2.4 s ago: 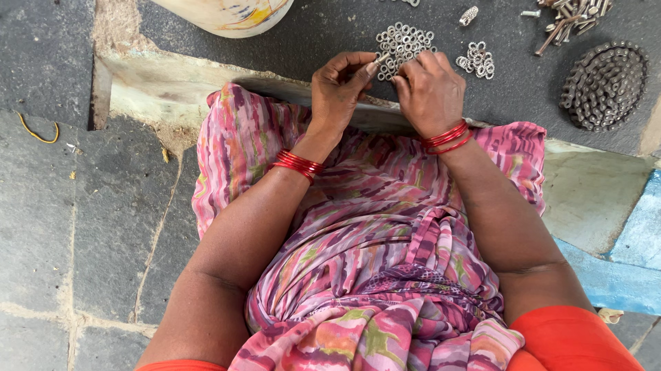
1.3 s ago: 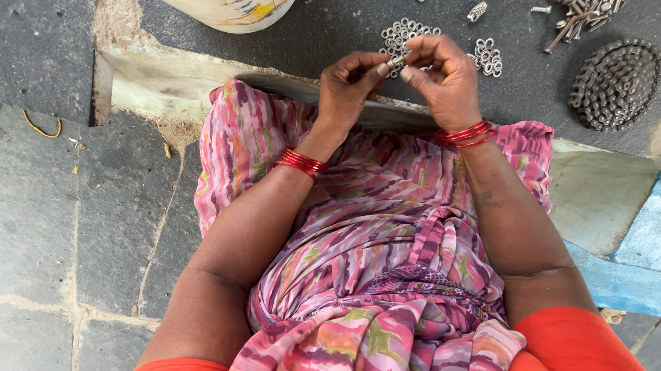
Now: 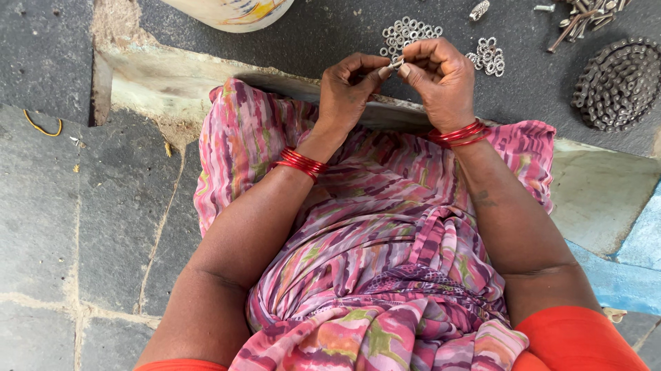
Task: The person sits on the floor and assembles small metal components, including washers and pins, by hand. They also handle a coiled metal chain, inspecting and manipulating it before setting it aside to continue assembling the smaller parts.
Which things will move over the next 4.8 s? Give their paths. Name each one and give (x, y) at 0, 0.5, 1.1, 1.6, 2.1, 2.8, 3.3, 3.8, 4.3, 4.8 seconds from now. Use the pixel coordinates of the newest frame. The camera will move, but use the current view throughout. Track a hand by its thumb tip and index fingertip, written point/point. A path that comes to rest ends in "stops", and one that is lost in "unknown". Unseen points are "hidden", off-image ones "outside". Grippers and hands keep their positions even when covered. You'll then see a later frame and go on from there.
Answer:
silver bolt stacked with washers: (396, 64) (380, 50) (385, 63) (389, 66) (383, 54) (386, 58) (392, 66) (378, 50) (372, 55) (373, 59)
left hand: (387, 70)/(387, 65) (373, 58)/(375, 48) (379, 65)/(381, 58) (382, 70)/(384, 64) (376, 61)/(379, 53) (380, 64)/(381, 56) (384, 70)/(385, 65) (370, 57)/(373, 49) (363, 65)/(366, 57) (366, 67)/(368, 58)
right hand: (402, 66)/(408, 57) (397, 69)/(398, 59) (403, 60)/(409, 60) (398, 63)/(405, 61) (409, 59)/(412, 49) (417, 45)/(419, 47) (400, 67)/(404, 56) (422, 50)/(423, 40) (387, 74)/(387, 63) (397, 58)/(398, 54)

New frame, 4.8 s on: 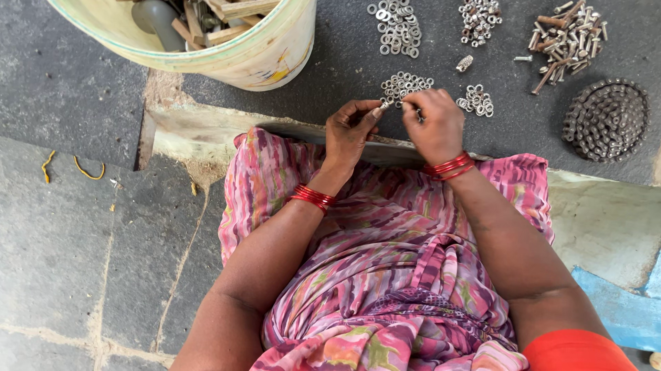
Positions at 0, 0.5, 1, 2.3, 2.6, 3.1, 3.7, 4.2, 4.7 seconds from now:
silver bolt stacked with washers: (384, 105) (391, 111) (390, 111) (405, 125) (406, 125) (403, 110) stops
small steel nut: hidden hidden hidden hidden hidden (426, 95) (408, 112) stops
left hand: (378, 112)/(380, 104) (384, 116)/(385, 110) (383, 115)/(385, 109) (395, 129)/(397, 120) (394, 130)/(396, 123) (391, 117)/(392, 112) stops
right hand: (406, 104)/(407, 101) (405, 109)/(403, 106) (397, 115)/(400, 104) (495, 64)/(498, 54) (478, 55)/(484, 49) (429, 97)/(436, 90) (411, 113)/(413, 106) (412, 107)/(414, 110) (414, 105)/(416, 103)

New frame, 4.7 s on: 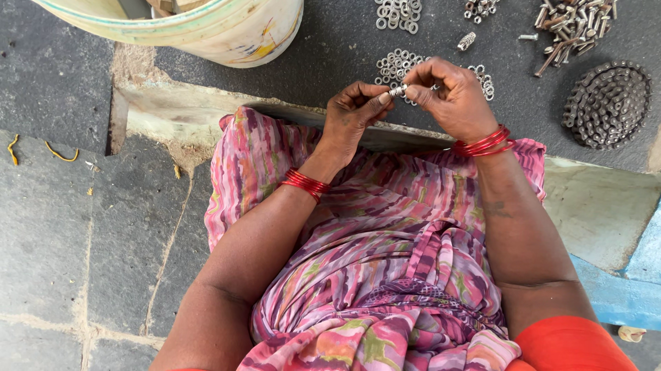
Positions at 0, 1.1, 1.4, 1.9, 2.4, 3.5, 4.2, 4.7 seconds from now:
silver bolt stacked with washers: (398, 92) (396, 97) (432, 62) (454, 37) stops
left hand: (384, 98)/(385, 94) (384, 103)/(385, 98) (379, 95)/(384, 85) (374, 89)/(384, 89) (377, 89)/(385, 89) (377, 92)/(384, 91) (375, 99)/(379, 92) (382, 105)/(386, 100)
right hand: (407, 85)/(409, 84) (408, 99)/(409, 92) (442, 62)/(446, 58) (516, 44)/(517, 44) (555, 51)/(560, 41) (528, 31)/(533, 25) (436, 93)/(437, 87) (427, 97)/(431, 92)

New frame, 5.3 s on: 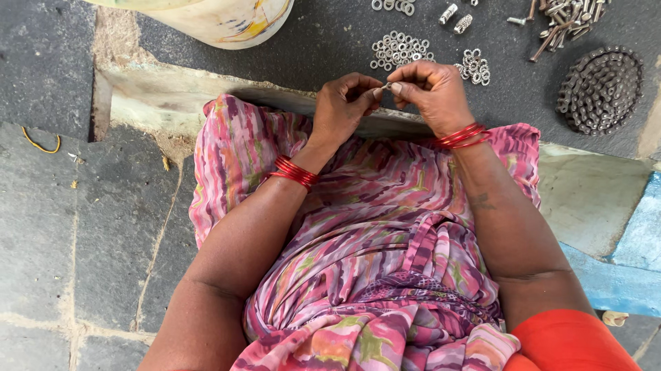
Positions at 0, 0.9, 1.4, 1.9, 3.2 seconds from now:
short silver bolt: (383, 89) (377, 75) (381, 84) (380, 79) (386, 84)
left hand: (379, 90)/(378, 88) (367, 81)/(371, 69) (373, 89)/(379, 81) (370, 84)/(374, 75) (375, 89)/(379, 81)
right hand: (395, 85)/(392, 79) (380, 103)/(386, 96) (386, 87)/(389, 78) (417, 89)/(424, 85) (404, 87)/(403, 75)

